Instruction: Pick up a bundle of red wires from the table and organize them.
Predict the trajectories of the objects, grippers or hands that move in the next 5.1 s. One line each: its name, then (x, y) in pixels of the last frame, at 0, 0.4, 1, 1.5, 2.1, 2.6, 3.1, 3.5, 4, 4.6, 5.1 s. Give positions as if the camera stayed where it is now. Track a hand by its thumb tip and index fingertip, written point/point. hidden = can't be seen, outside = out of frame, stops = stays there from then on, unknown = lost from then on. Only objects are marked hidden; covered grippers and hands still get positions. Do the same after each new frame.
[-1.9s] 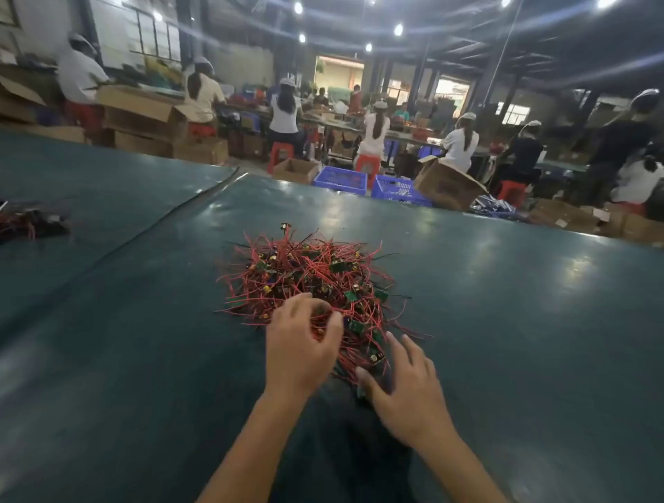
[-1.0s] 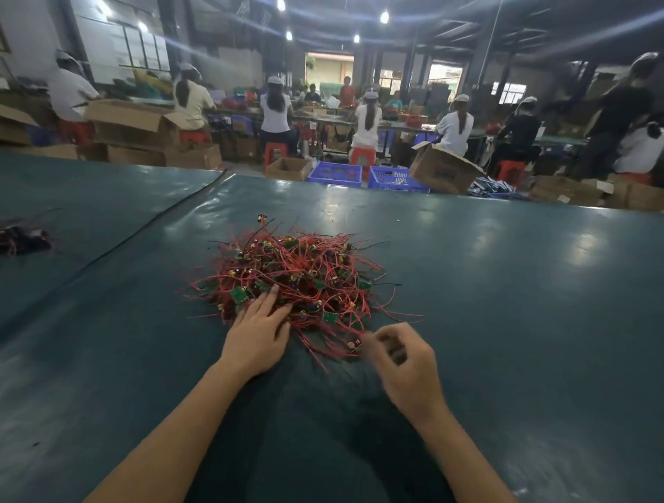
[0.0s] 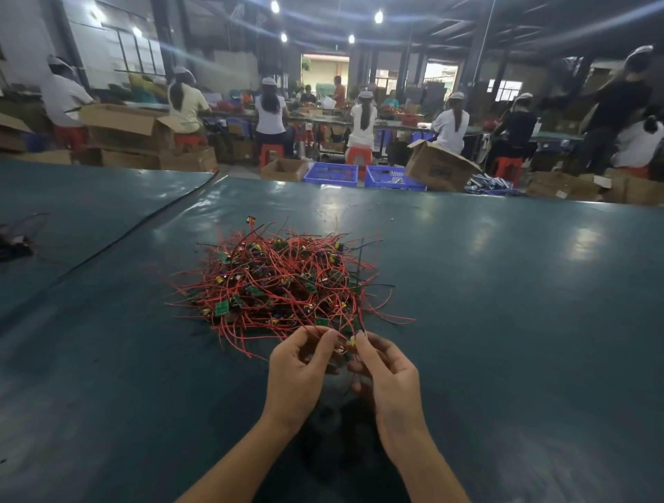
small circuit board with red and black wires: (350, 343) (351, 348) (349, 352) (348, 348) (341, 344) (337, 336) (339, 360) (358, 327) (345, 346) (340, 341) (370, 352)
left hand: (334, 332)/(339, 338) (324, 326)/(330, 333) (351, 343)/(356, 354) (351, 335)/(356, 355) (342, 331)/(348, 347) (328, 327)/(330, 330) (346, 339)/(348, 327) (363, 360)/(357, 356) (346, 329)/(345, 370) (338, 329)/(348, 361) (369, 366)/(362, 377)
right hand: (355, 337)/(351, 335) (360, 346)/(354, 339) (355, 340)/(345, 344) (394, 325)/(391, 322) (418, 327)/(420, 313) (424, 328)/(422, 319) (345, 338)/(329, 353) (371, 332)/(361, 334) (365, 330)/(358, 333) (412, 316)/(396, 328) (382, 327)/(364, 341)

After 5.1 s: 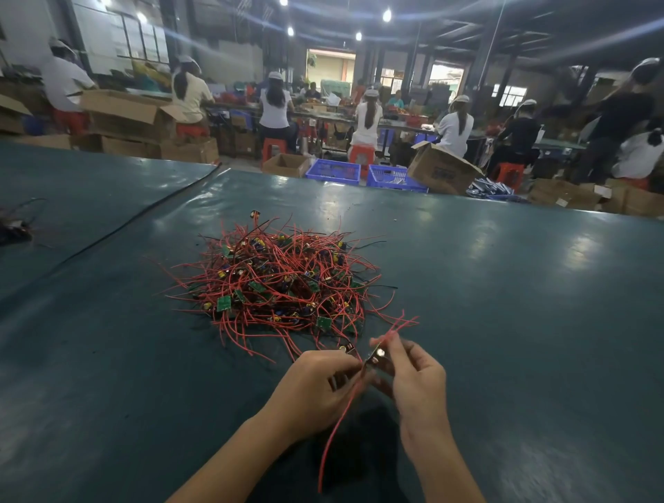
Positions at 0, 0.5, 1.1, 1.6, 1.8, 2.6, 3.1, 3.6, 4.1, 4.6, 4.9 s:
small circuit board with red and black wires: (378, 356) (379, 342) (441, 343) stops
small circuit board with red and black wires: (348, 347) (348, 347) (340, 361) (359, 337) (358, 336) (345, 332) (311, 314) (347, 344) (354, 345) (385, 333) (400, 336)
left hand: (376, 370)/(368, 380) (357, 367)/(351, 372) (352, 365)/(350, 338) (347, 346)/(354, 326) (343, 343)/(350, 322) (334, 336)/(338, 319) (308, 320)/(305, 305) (340, 353)/(346, 331) (341, 341)/(341, 336) (361, 342)/(353, 311) (364, 329)/(362, 310)
right hand: (388, 330)/(370, 343) (368, 340)/(364, 334) (435, 337)/(451, 315) (364, 322)/(354, 336) (366, 326)/(353, 334) (349, 345)/(348, 328) (387, 339)/(393, 317) (353, 340)/(348, 335) (364, 338)/(360, 343) (406, 334)/(399, 341) (423, 339)/(413, 341)

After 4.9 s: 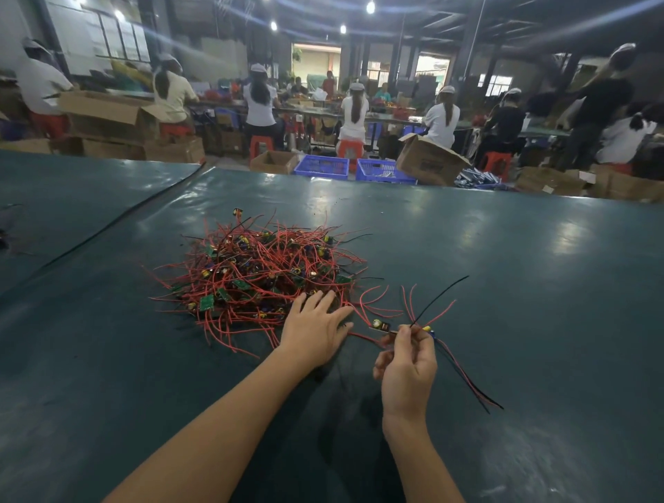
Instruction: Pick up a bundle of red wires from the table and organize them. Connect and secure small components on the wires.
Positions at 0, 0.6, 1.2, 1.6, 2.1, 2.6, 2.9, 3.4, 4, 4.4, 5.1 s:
tangled pile of red wires with circuit boards: (265, 278) (243, 271) (238, 272) stops
small circuit board with red and black wires: (381, 326) (373, 322) (332, 342) (316, 347) (310, 340) (303, 337) (295, 326) (297, 334) (330, 335) (326, 340) (330, 345)
left hand: (349, 321)/(348, 303) (283, 303)/(284, 290) (324, 337)/(334, 339) (332, 342)/(330, 345) (330, 339)/(324, 352) (315, 329)/(309, 345) (294, 318)/(297, 320) (296, 312)/(304, 307) (325, 351)/(324, 340) (327, 331)/(338, 348) (333, 338)/(339, 366)
right hand: (404, 328)/(395, 331) (396, 325)/(387, 329) (349, 330)/(343, 340) (331, 330)/(317, 331) (366, 316)/(362, 311) (387, 327)/(381, 313) (379, 323)/(370, 311) (343, 326)/(319, 333) (345, 327)/(333, 331) (336, 327)/(321, 334) (370, 317)/(369, 323)

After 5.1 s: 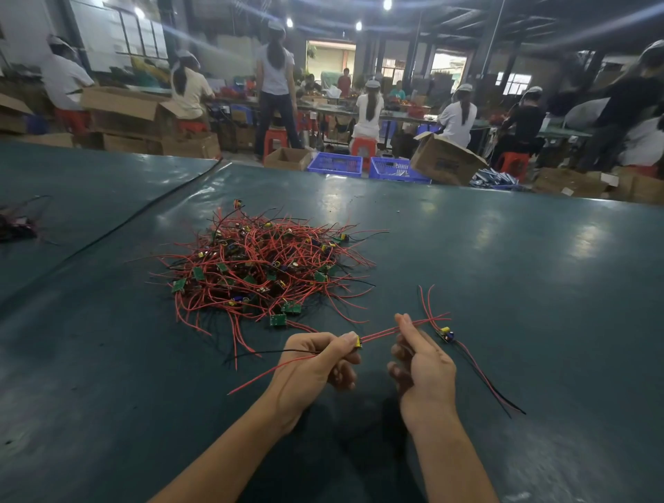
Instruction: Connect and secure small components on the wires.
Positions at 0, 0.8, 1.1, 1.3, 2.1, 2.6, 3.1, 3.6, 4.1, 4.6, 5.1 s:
small circuit board with red and black wires: (354, 343) (332, 336) (340, 349) (364, 340) (442, 347) stops
small circuit board with red and black wires: (277, 320) (277, 320) (277, 320) (277, 320) (286, 332) (321, 319) (315, 311) (357, 338) (354, 337) (350, 345) (350, 345)
left hand: (357, 336)/(362, 365) (343, 330)/(345, 351) (361, 360)/(354, 354) (361, 374)/(369, 340) (296, 333)/(294, 303) (323, 323)/(320, 303) (315, 318)/(309, 299) (336, 326)/(336, 336) (320, 318)/(340, 326) (354, 340)/(358, 352) (352, 333)/(354, 363)
right hand: (393, 317)/(391, 323) (359, 322)/(346, 336) (342, 334)/(342, 335) (367, 332)/(368, 330) (437, 324)/(450, 308) (348, 335)/(362, 308) (336, 335)/(324, 336) (363, 327)/(348, 330) (360, 332)/(350, 328) (351, 329)/(340, 337) (353, 333)/(337, 334)

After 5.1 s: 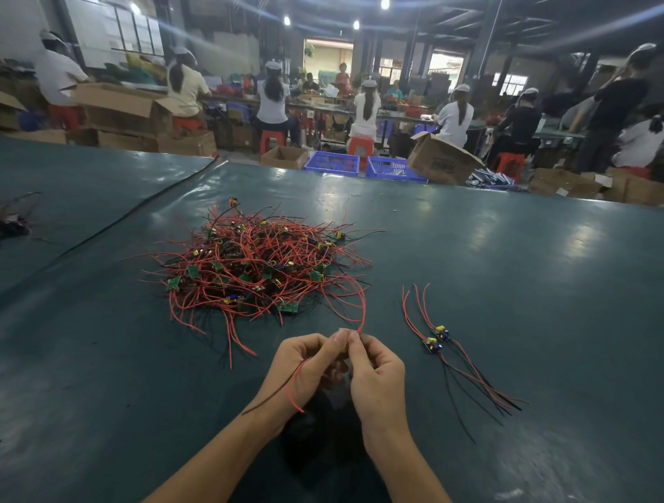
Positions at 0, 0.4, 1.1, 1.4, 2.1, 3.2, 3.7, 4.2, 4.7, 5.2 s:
small circuit board with red and black wires: (344, 341) (344, 343) (329, 333) (343, 347) (319, 320) (321, 340) (326, 339) (324, 343) (322, 336) (347, 338)
left hand: (347, 330)/(349, 360) (346, 328)/(348, 360) (330, 318)/(336, 347) (347, 335)/(346, 365) (320, 311)/(326, 324) (341, 328)/(348, 356) (345, 328)/(337, 374) (343, 332)/(338, 369) (339, 328)/(325, 373) (333, 317)/(337, 377)
right hand: (348, 331)/(332, 331) (368, 327)/(355, 326) (389, 313)/(371, 319) (345, 331)/(334, 332) (422, 317)/(401, 314) (341, 331)/(321, 336) (409, 315)/(394, 311) (335, 332)/(326, 349) (415, 312)/(400, 314) (368, 317)/(338, 360)

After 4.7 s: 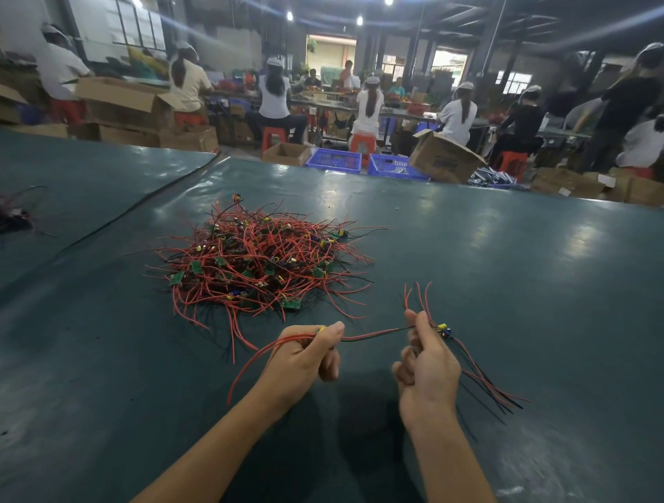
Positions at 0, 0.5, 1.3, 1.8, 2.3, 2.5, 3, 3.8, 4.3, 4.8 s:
small circuit board with red and black wires: (326, 333) (350, 335) (445, 332) stops
green circuit board with wires and black lead: (290, 303) (290, 303) (290, 303) (290, 303) (295, 305) (298, 304) (305, 321) (368, 360) (352, 338) (348, 340)
left hand: (343, 325)/(328, 369) (337, 314)/(341, 374) (307, 338)/(296, 309) (313, 327)/(302, 297) (305, 319)/(299, 296) (298, 311)/(298, 291) (311, 317)/(293, 311) (356, 352)/(361, 326) (333, 306)/(334, 311) (329, 315)/(319, 297)
right hand: (418, 310)/(403, 311) (372, 315)/(342, 357) (441, 315)/(421, 318) (397, 321)/(386, 324) (390, 326)/(380, 328) (388, 328)/(380, 330) (381, 333)/(373, 337) (364, 321)/(344, 338) (371, 325)/(363, 325) (372, 325)/(364, 328)

